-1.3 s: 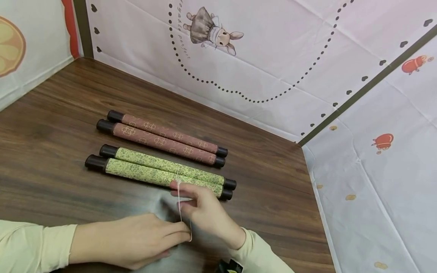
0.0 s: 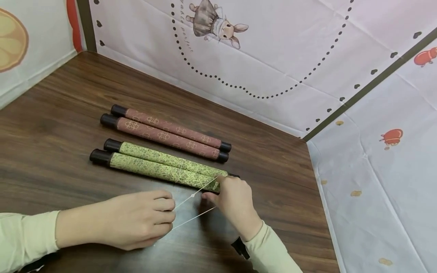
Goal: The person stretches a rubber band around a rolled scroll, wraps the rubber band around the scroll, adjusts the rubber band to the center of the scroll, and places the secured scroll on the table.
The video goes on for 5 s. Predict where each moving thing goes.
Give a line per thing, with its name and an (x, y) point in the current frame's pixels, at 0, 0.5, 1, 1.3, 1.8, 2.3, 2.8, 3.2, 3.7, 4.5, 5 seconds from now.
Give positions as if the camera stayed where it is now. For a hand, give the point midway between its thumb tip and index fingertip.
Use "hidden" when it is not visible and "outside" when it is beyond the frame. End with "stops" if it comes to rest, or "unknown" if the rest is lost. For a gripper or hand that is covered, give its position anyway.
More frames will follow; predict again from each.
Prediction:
reddish-brown patterned scroll: (168, 133) (168, 133) (168, 133) (168, 133) (168, 133) (168, 133) (168, 133) (168, 133) (168, 133) (171, 133) (163, 122)
white rubber band: (194, 206) (190, 203) (183, 207) (185, 200) (186, 194) (189, 201) (181, 198) (187, 199) (201, 196) (207, 190) (221, 177)
left hand: (159, 230) (160, 227) (167, 216) (162, 219) (166, 209) (180, 232) (164, 205) (170, 208) (175, 154) (166, 135) (158, 125)
right hand: (202, 194) (197, 189) (170, 197) (186, 184) (189, 179) (180, 172) (178, 208) (177, 205) (188, 201) (195, 196) (206, 179)

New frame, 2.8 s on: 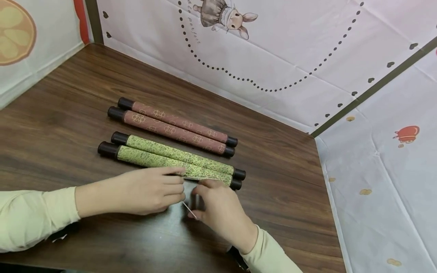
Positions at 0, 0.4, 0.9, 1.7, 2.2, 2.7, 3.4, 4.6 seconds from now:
reddish-brown patterned scroll: (175, 127) (175, 127) (175, 127) (178, 128) (170, 116) (151, 151) (148, 165) (143, 172)
white rubber band: (188, 193) (193, 194) (207, 191) (213, 186) (227, 172) (233, 167) (233, 179) (214, 197)
left hand: (170, 200) (177, 203) (182, 149) (172, 129) (164, 119) (145, 151) (142, 163) (138, 168)
right hand: (184, 203) (184, 200) (194, 196) (201, 191) (213, 174) (212, 165) (209, 169) (203, 198)

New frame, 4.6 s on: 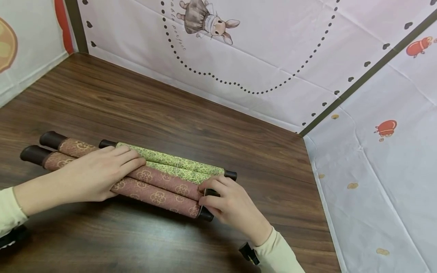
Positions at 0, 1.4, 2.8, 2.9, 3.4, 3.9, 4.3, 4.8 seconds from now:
reddish-brown patterned scroll: (130, 177) (130, 185) (118, 164) (120, 168) (120, 177) (121, 178) (123, 183) (126, 187)
white rubber band: (203, 199) (206, 201) (215, 178) (216, 182) (215, 194) (207, 205) (203, 214) (210, 209)
left hand: (126, 174) (125, 180) (120, 162) (121, 166) (120, 173) (120, 173) (118, 179) (119, 185)
right hand: (192, 201) (188, 193) (204, 170) (204, 169) (201, 183) (202, 200) (200, 199) (205, 183)

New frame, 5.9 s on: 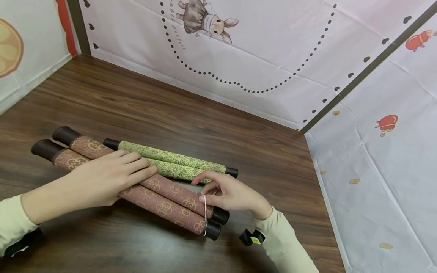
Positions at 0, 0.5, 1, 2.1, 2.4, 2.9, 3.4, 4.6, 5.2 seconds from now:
reddish-brown patterned scroll: (135, 185) (131, 175) (125, 164) (128, 162) (122, 162) (125, 172) (133, 173) (154, 175) (154, 174)
white rubber band: (206, 214) (207, 202) (208, 175) (208, 164) (201, 171) (204, 188) (206, 190) (215, 188) (209, 186)
left hand: (137, 174) (131, 169) (127, 161) (130, 156) (124, 157) (128, 167) (132, 169) (119, 164) (119, 164)
right hand: (188, 190) (194, 188) (202, 180) (193, 187) (189, 197) (192, 188) (192, 186) (204, 187) (200, 185)

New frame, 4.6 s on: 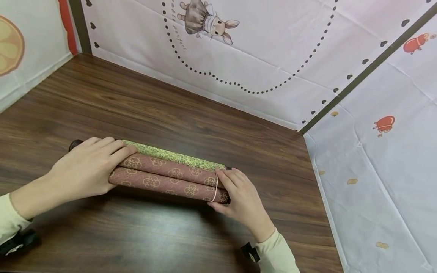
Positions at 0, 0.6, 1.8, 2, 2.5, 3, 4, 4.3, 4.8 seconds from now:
reddish-brown patterned scroll: (156, 174) (156, 173) (161, 178) (161, 177) (164, 179) (161, 177) (161, 177) (163, 179) (167, 179)
white rubber band: (216, 187) (210, 185) (208, 189) (209, 188) (204, 190) (202, 187) (197, 185) stops
left hand: (120, 164) (121, 163) (126, 166) (125, 165) (129, 166) (124, 165) (125, 166) (128, 168) (132, 168)
right hand: (204, 186) (201, 185) (197, 188) (198, 187) (187, 186) (193, 185) (187, 184) (181, 185) (185, 185)

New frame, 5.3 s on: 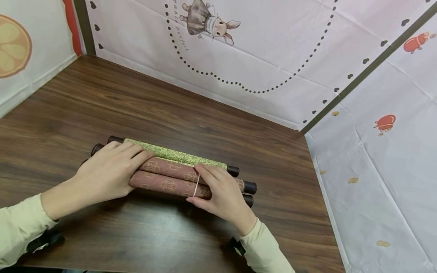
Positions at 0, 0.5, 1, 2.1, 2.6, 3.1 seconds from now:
reddish-brown patterned scroll: (170, 177) (172, 179) (171, 179) (168, 149) (174, 137) (171, 140)
white rubber band: (197, 184) (195, 185) (194, 184) (186, 153) (187, 140) (185, 143)
left hand: (137, 166) (139, 168) (138, 168) (135, 143) (149, 132) (149, 135)
right hand: (183, 182) (186, 184) (183, 183) (214, 161) (210, 148) (206, 150)

